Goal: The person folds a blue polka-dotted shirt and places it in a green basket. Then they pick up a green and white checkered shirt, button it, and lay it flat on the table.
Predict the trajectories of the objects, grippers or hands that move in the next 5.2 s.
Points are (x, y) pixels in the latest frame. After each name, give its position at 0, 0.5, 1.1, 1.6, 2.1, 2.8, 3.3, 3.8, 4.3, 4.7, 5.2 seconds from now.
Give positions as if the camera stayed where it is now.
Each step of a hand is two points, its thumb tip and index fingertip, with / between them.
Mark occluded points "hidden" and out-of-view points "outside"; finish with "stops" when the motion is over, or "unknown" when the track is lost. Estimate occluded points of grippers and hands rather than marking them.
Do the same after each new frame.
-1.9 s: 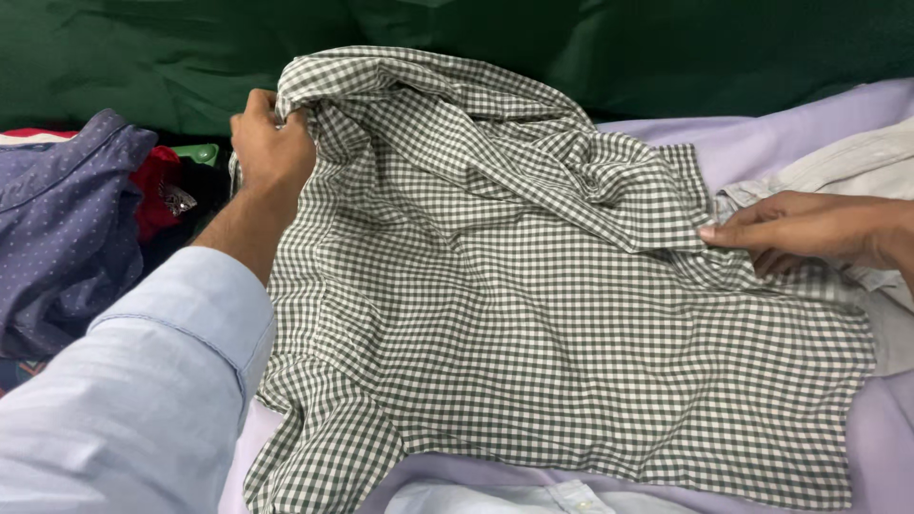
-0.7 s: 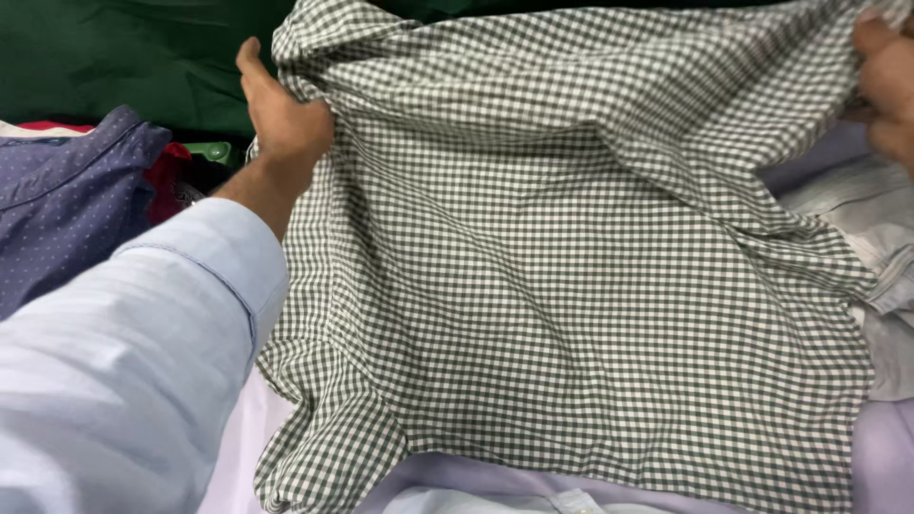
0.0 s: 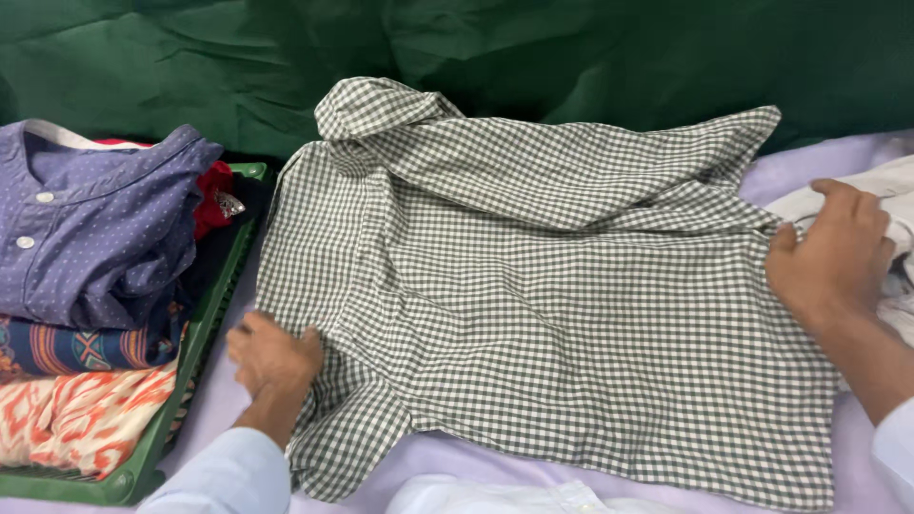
green and white checkered shirt: (536, 293) (531, 271) (519, 289) (516, 297) (533, 299) (533, 297) (530, 292) (542, 291) (540, 283) (546, 287) (542, 272)
light beige trousers: (888, 200) (888, 200) (888, 200) (836, 224) (822, 199) (902, 211) stops
left hand: (313, 329)/(250, 319) (258, 301)/(261, 312) (356, 304)/(319, 265) (429, 328)/(399, 278) (429, 333)/(398, 275) (435, 334)/(402, 275) (431, 335)/(398, 277) (426, 334)/(394, 275) (376, 320)/(343, 305) (308, 369)/(239, 382) (310, 364)/(307, 377)
right hand: (787, 234)/(823, 204) (767, 284)/(800, 294) (778, 380)/(769, 377) (757, 296)/(824, 235) (781, 252)/(824, 217) (725, 216)/(749, 209) (743, 234)/(772, 235) (870, 228)/(883, 244) (764, 355)/(803, 383) (847, 332)/(849, 352) (837, 340)/(809, 353)

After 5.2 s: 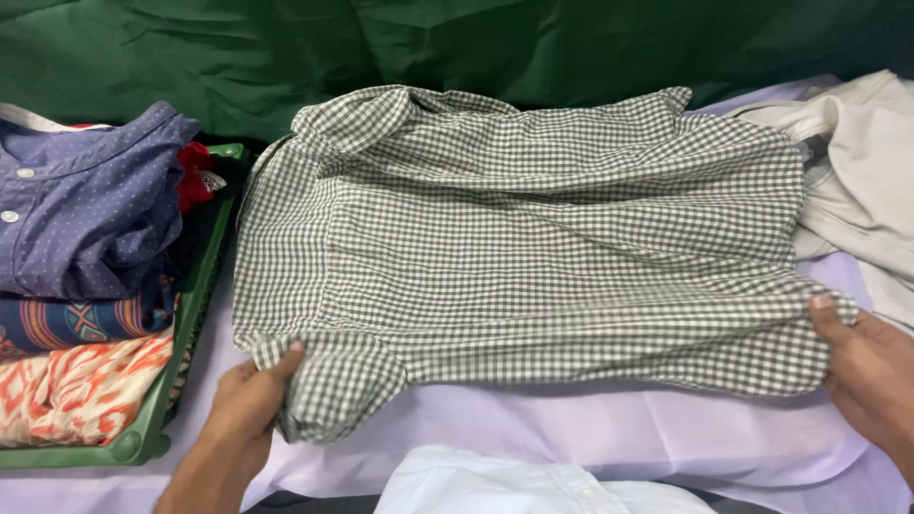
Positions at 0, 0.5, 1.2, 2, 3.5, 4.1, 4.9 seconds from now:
green and white checkered shirt: (528, 250) (530, 274) (548, 212) (519, 224) (531, 218) (542, 220) (527, 222)
left hand: (301, 349)/(298, 364) (327, 401)/(322, 407) (310, 153)/(296, 162) (226, 236)/(242, 247) (447, 243)/(434, 262) (269, 259)/(284, 269) (280, 254)/(282, 267)
right hand: (809, 302)/(784, 318) (762, 412)/(776, 418) (829, 163)/(825, 183) (813, 291)/(824, 299) (649, 265)/(660, 290) (777, 267)/(807, 247) (747, 259)/(758, 271)

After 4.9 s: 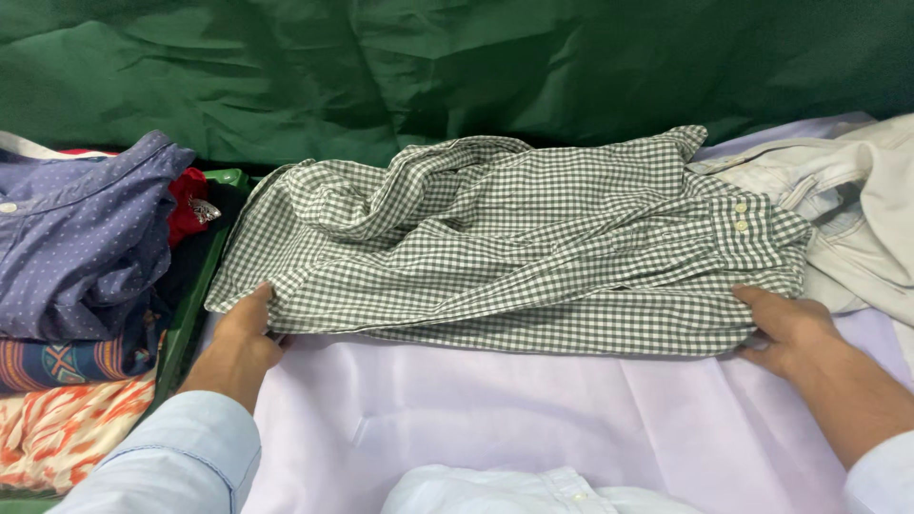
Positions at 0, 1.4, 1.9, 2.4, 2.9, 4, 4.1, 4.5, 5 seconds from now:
green and white checkered shirt: (514, 250) (510, 296) (515, 299) (523, 296) stops
left hand: (264, 287)/(267, 298) (380, 312)/(367, 319) (399, 317)/(356, 307) (372, 332)/(347, 326) (347, 335)/(341, 331) (390, 325)/(365, 311) (419, 317)/(396, 301) (449, 301)/(439, 306) (522, 367)/(526, 344)
right hand: (733, 284)/(744, 293) (781, 274)/(794, 272) (760, 325)/(802, 332) (794, 348)/(814, 362) (823, 313)/(837, 311) (815, 342)/(821, 365) (821, 329)/(828, 353) (808, 329)/(802, 334) (800, 324)/(833, 322)

